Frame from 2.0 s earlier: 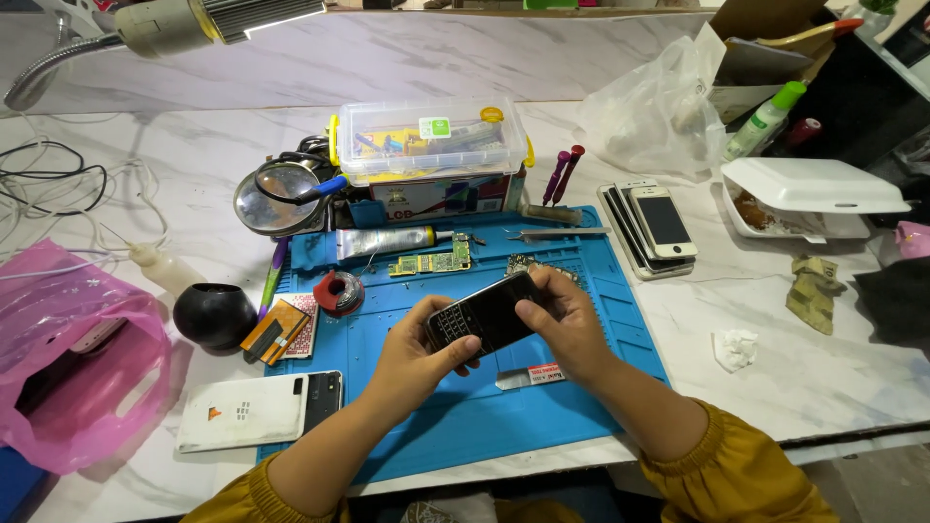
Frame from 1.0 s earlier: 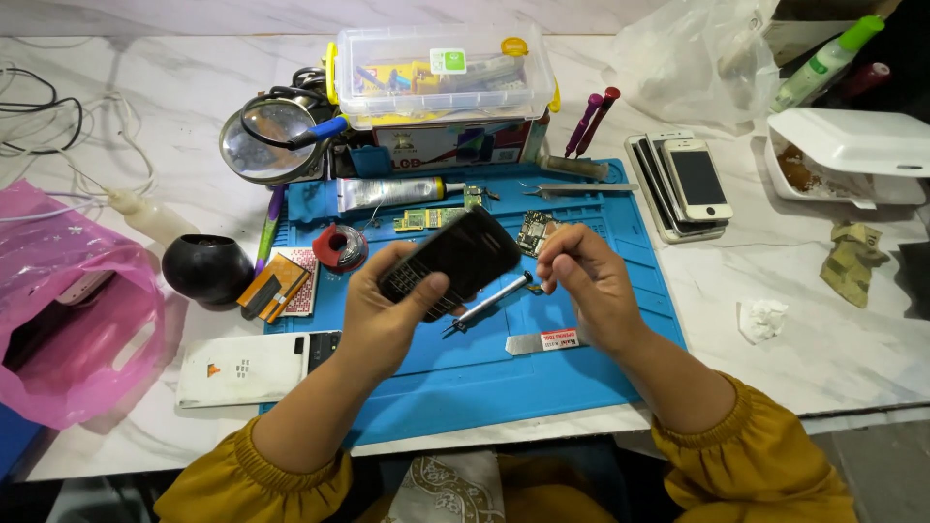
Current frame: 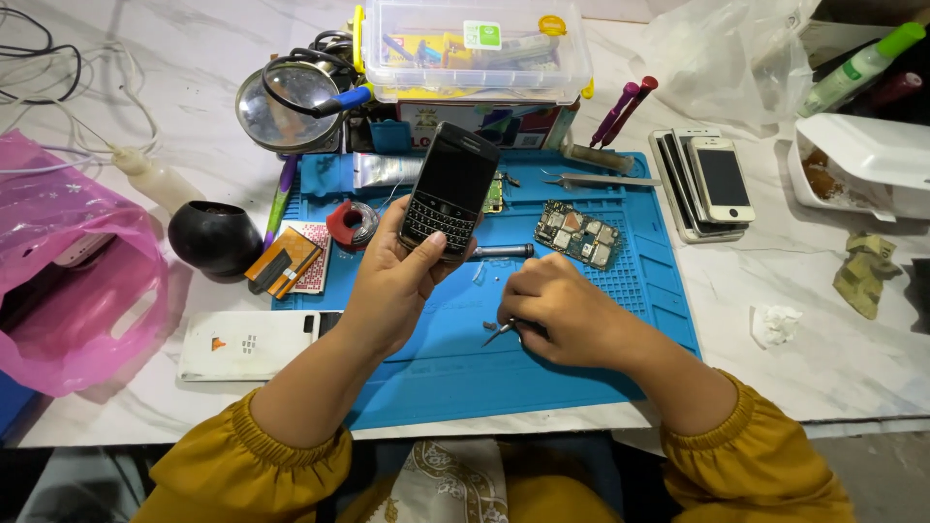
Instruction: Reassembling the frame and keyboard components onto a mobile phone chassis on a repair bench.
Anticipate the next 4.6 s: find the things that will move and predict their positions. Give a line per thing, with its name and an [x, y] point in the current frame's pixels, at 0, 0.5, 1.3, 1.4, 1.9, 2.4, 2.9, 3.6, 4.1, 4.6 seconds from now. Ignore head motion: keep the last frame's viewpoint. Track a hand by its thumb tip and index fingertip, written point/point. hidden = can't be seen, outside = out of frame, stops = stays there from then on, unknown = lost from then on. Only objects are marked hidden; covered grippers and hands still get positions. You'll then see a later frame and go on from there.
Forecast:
black phone chassis: [449, 192] [448, 190] [436, 182] [441, 187] [511, 248] [517, 256] [519, 260] [520, 267] [525, 271] [528, 276]
black phone keypad: [437, 228] [436, 226] [425, 217] [429, 222] [491, 281] [499, 288] [499, 292] [500, 299] [505, 302] [507, 305]
silver precision screwdriver: [501, 330] [515, 320] [512, 298] [512, 298] [512, 298] hidden hidden hidden hidden hidden
small trackpad button with orange flex cable: hidden hidden [544, 288] [541, 296] [531, 274] [520, 279] [520, 281] hidden hidden hidden
silver-backed phone LCD panel: [456, 173] [455, 172] [443, 165] [449, 169] [523, 232] [529, 241] [532, 244] [531, 252] [538, 256] [540, 259]
left hand: [438, 234]/[439, 195] [439, 230]/[439, 192] [426, 224]/[429, 191] [433, 225]/[433, 191] [496, 298]/[495, 250] [505, 308]/[502, 261] [505, 312]/[505, 264] [505, 316]/[506, 269] [508, 316]/[511, 270] [505, 322]/[510, 284]
right hand: [511, 326]/[505, 326] [521, 311]/[493, 294] [555, 278]/[548, 281] [554, 282]/[543, 286] [544, 297]/[549, 281] [529, 291]/[527, 291] [529, 287]/[528, 286] [520, 287]/[530, 296] [525, 284]/[539, 300] [519, 291]/[534, 295]

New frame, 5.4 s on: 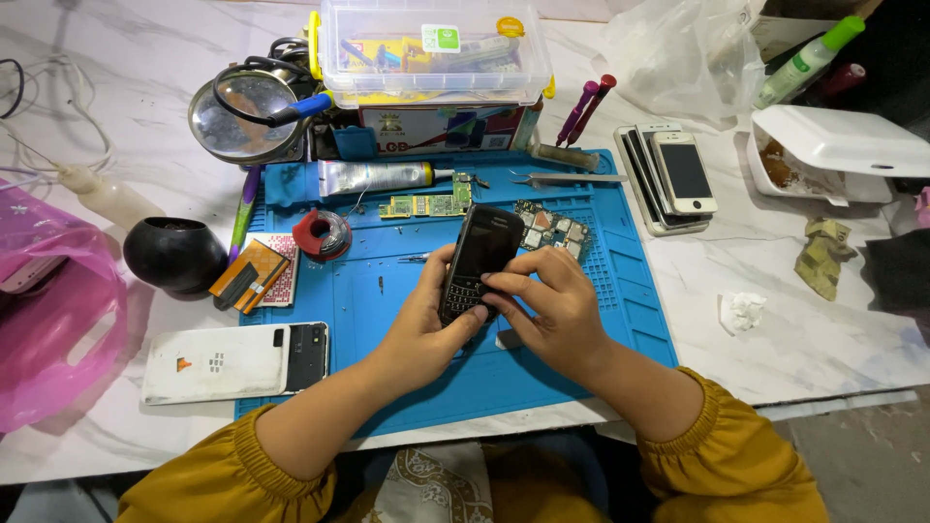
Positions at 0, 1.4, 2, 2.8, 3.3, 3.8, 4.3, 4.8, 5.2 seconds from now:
black phone chassis: [480, 264] [478, 272] [479, 275] [480, 277] [485, 283] [485, 283] [478, 273] [463, 275] [476, 271]
black phone keypad: [464, 298] [463, 307] [465, 310] [466, 312] [470, 314] [468, 313] [462, 307] [462, 299] [482, 305]
silver-backed phone LCD panel: [487, 247] [482, 259] [485, 260] [487, 261] [495, 269] [494, 266] [483, 257] [469, 253] [481, 247]
left hand: [474, 308]/[473, 250] [483, 319]/[465, 228] [484, 322]/[467, 229] [481, 318]/[462, 234] [484, 318]/[476, 242] [485, 317]/[476, 239] [487, 318]/[465, 232] [442, 262]/[457, 234] [448, 274]/[458, 232]
right hand: [488, 290]/[488, 282] [485, 302]/[486, 301] [494, 301]/[494, 296] [499, 293]/[492, 287] [495, 298]/[494, 294] [487, 299]/[486, 300] [489, 296]/[483, 295] [471, 324]/[474, 287] [471, 332]/[474, 275]

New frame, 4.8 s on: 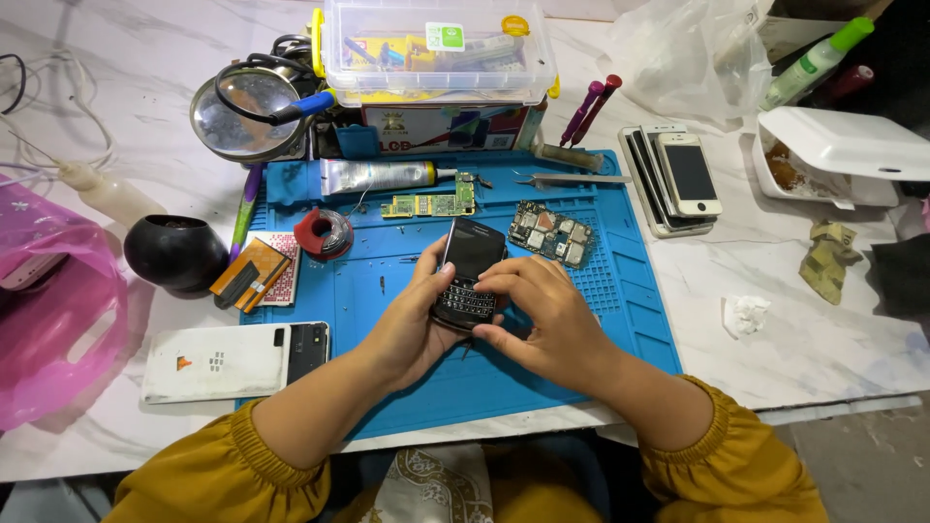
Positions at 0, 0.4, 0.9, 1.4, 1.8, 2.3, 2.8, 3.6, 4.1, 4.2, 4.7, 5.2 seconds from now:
black phone chassis: [468, 276] [481, 272] [475, 266] [451, 237] [433, 247] [439, 274] [449, 317] [425, 300] [424, 294] [429, 299] [414, 287] [414, 287]
black phone keypad: [466, 301] [487, 306] [490, 297] [533, 242] [534, 244] [534, 249] [534, 249] [534, 249] [536, 241] [539, 244] [531, 237] [524, 232]
silver precision screwdriver: hidden hidden hidden [490, 308] [490, 308] [490, 308] [533, 319] [595, 335] [614, 308] stops
small trackpad button with orange flex cable: hidden hidden hidden hidden hidden [492, 319] [492, 319] [492, 319] [492, 319] [492, 319] [499, 303] [500, 281]
left hand: [446, 263]/[461, 235] [452, 275]/[462, 233] [451, 277]/[458, 234] [449, 271]/[451, 221] [416, 247]/[438, 212] [430, 277]/[438, 216] [448, 291]/[454, 263] [411, 262]/[409, 256] [415, 248]/[415, 239] [433, 253]/[429, 245] [474, 349]/[485, 324] [486, 326]/[497, 318]
right hand: [475, 326]/[479, 288] [475, 334]/[479, 277] [493, 316]/[495, 295] [541, 247]/[544, 232] [568, 235]/[556, 210] [522, 321]/[542, 306] [563, 498]/[500, 512] [591, 359]/[573, 337] [538, 267]/[556, 233] [543, 270]/[562, 235] [550, 260]/[539, 230] [541, 235]/[540, 221]

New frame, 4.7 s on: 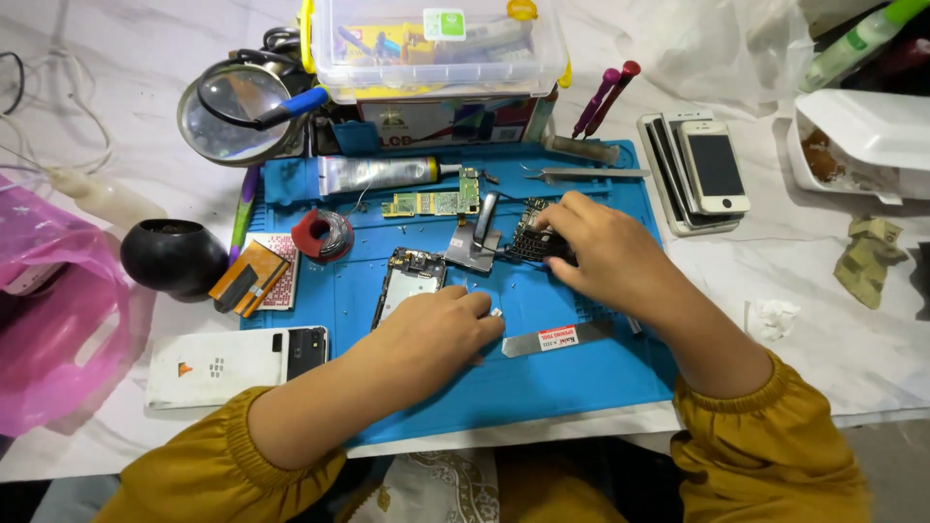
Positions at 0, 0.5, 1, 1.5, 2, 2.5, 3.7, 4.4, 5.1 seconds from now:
black phone chassis: [410, 288] [410, 288] [410, 288] [410, 288] [410, 288] [410, 288] [410, 288] [410, 288] [416, 315]
black phone keypad: [532, 243] [522, 243] [499, 292] [498, 288] [498, 296] [506, 311] [507, 307] [513, 293] [540, 240]
small trackpad button with orange flex cable: [497, 312] [498, 291] [498, 266] hidden hidden hidden hidden hidden hidden
left hand: [471, 360]/[482, 332] [484, 334]/[496, 326] [485, 276]/[496, 264] [488, 275]/[495, 233] [492, 279]/[499, 245] [493, 298]/[505, 255] [490, 289]/[502, 232] [415, 248]/[424, 205] [427, 296]/[431, 219]
right hand: [555, 263]/[544, 230] [544, 239]/[544, 224] [519, 276]/[520, 255] [516, 273]/[523, 252] [515, 282]/[525, 260] [516, 290]/[521, 266] [513, 283]/[519, 266] [523, 276]/[528, 254] [558, 216]/[580, 190]

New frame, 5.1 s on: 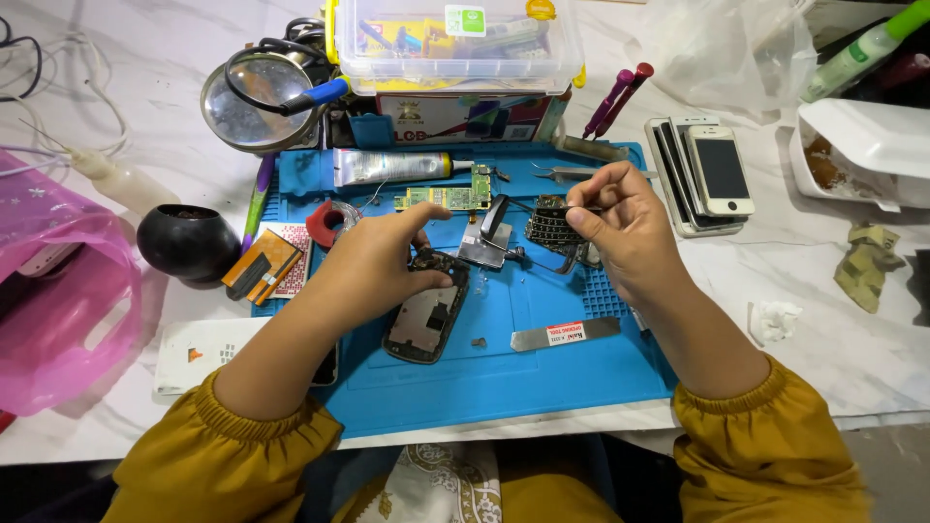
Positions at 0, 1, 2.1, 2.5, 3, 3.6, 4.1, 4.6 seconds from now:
black phone chassis: [427, 307] [436, 283] [473, 267] [480, 264] [489, 253] [490, 258] [489, 259] [494, 251]
black phone keypad: [555, 230] [521, 270] [486, 299] [487, 299] [492, 289] [496, 293] [494, 294] [504, 288]
left hand: [441, 286]/[446, 212] [441, 255]/[444, 235] [461, 231]/[460, 235] [468, 239]/[472, 228] [472, 248]/[490, 225] [468, 244]/[488, 221] [475, 247]/[492, 223] [499, 288]/[496, 215]
right hand: [569, 211]/[592, 187] [531, 258]/[547, 232] [496, 296]/[508, 280] [494, 286]/[501, 276] [498, 271]/[506, 265] [501, 275]/[509, 268] [499, 278]/[507, 269] [505, 272]/[515, 268]

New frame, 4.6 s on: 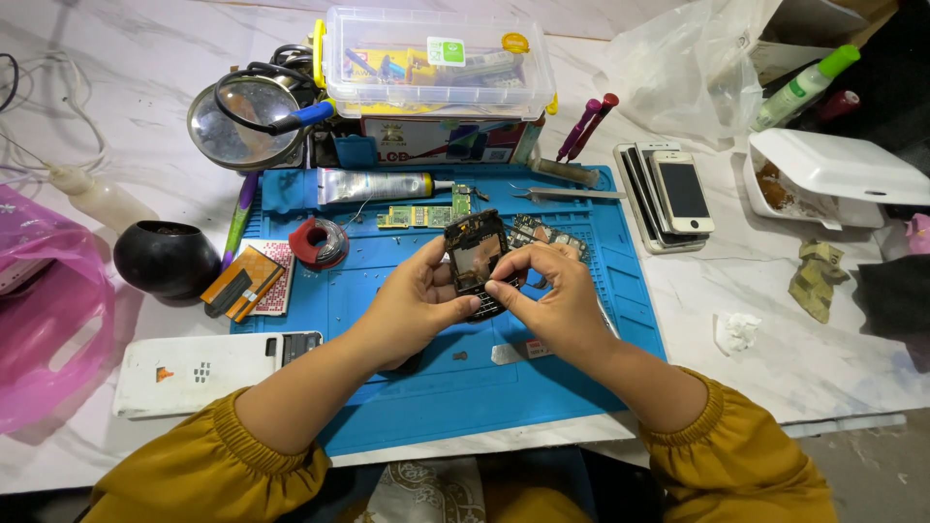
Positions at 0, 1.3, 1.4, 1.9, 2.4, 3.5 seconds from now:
black phone chassis: [478, 264] [472, 265] [473, 272] [482, 293] [478, 286] [474, 300]
black phone keypad: [488, 301] [542, 242] [537, 241] [516, 267] [509, 278] [489, 284]
left hand: [484, 300]/[479, 231] [451, 263]/[464, 225] [451, 274]/[458, 226] [466, 301]/[465, 213] [479, 325]/[471, 329] [470, 282]/[474, 265]
right hand: [489, 285]/[498, 281] [526, 256]/[519, 249] [530, 252]/[519, 249] [498, 282]/[496, 276] [498, 284]/[492, 277] [495, 290]/[490, 247]

